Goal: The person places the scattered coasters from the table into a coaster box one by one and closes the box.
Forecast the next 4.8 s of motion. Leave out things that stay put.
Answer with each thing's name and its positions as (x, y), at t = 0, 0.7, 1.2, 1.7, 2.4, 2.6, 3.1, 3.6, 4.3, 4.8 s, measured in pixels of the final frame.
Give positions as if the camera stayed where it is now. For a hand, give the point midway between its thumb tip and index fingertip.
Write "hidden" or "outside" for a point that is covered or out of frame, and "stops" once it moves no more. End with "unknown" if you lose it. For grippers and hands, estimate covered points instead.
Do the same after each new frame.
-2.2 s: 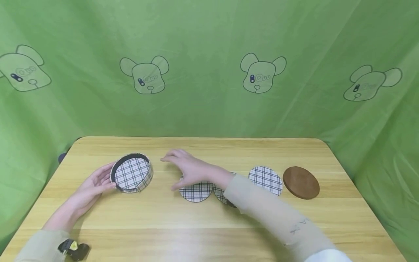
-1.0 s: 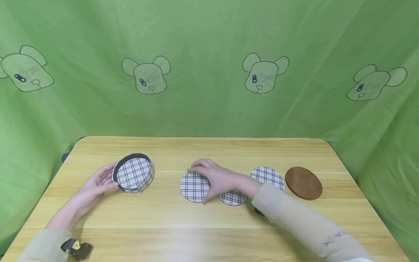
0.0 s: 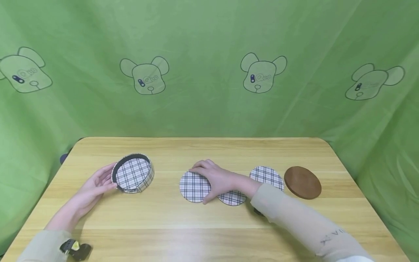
round plaid coaster: (196, 187) (196, 187) (195, 186) (195, 186) (185, 179) (182, 177) (172, 171) (160, 166) (145, 164) (138, 164)
right hand: (206, 184) (206, 185) (205, 185) (204, 184) (196, 178) (194, 175) (184, 169) (173, 164) (159, 162) (152, 163)

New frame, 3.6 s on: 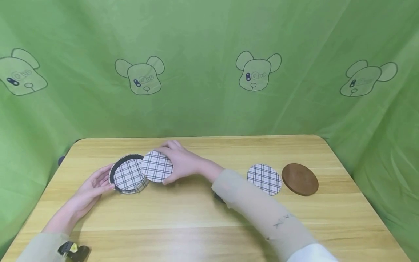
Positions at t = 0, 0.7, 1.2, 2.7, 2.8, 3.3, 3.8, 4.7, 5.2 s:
round plaid coaster: (157, 166) (143, 164) (135, 165) (129, 173) stops
right hand: (170, 164) (156, 162) (150, 164) (141, 170) (141, 170) (142, 169) (141, 170) (150, 169) (161, 170)

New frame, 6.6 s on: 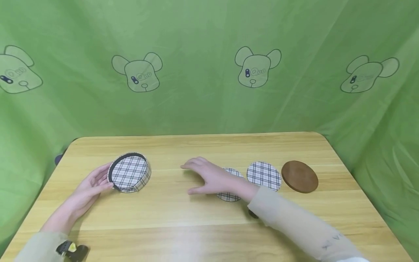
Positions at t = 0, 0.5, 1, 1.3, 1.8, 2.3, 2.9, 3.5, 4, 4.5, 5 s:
round plaid coaster: (228, 185) (228, 185) (228, 185) (228, 185) (228, 185) (229, 184) (229, 184) (229, 184) (228, 182) (222, 181) (214, 181)
right hand: (195, 178) (208, 182) (221, 181) (226, 182) (232, 184) (235, 184) (236, 184) (236, 184) (236, 182) (231, 180) (222, 181)

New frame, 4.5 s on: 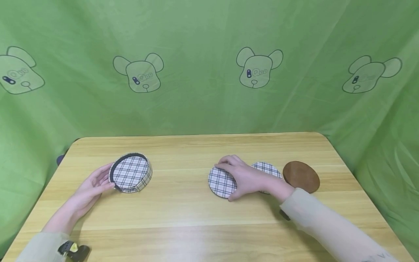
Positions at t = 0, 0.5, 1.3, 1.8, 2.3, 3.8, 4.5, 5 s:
round plaid coaster: (224, 182) (215, 182) (200, 181) (192, 180) (184, 180) (165, 176) (155, 175) (149, 172)
right hand: (232, 180) (223, 181) (208, 180) (200, 180) (193, 178) (175, 175) (166, 173) (160, 170)

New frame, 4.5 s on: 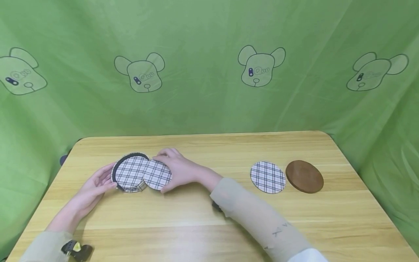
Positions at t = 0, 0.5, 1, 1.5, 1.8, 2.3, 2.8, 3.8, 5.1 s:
round plaid coaster: (157, 175) (151, 172) (140, 172) (132, 172) stops
right hand: (168, 173) (162, 170) (153, 171) (145, 170) (142, 169) (139, 170) (139, 170) (140, 169) (153, 164)

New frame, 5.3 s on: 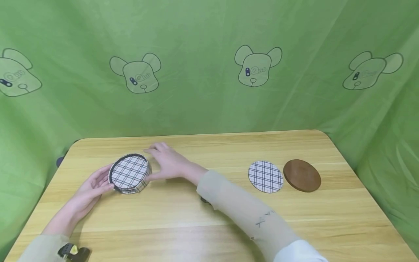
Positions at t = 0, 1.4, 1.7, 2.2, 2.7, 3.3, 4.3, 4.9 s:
right hand: (156, 164) (190, 162) (201, 162) (215, 166) (232, 166) (248, 169) (264, 174) (270, 177)

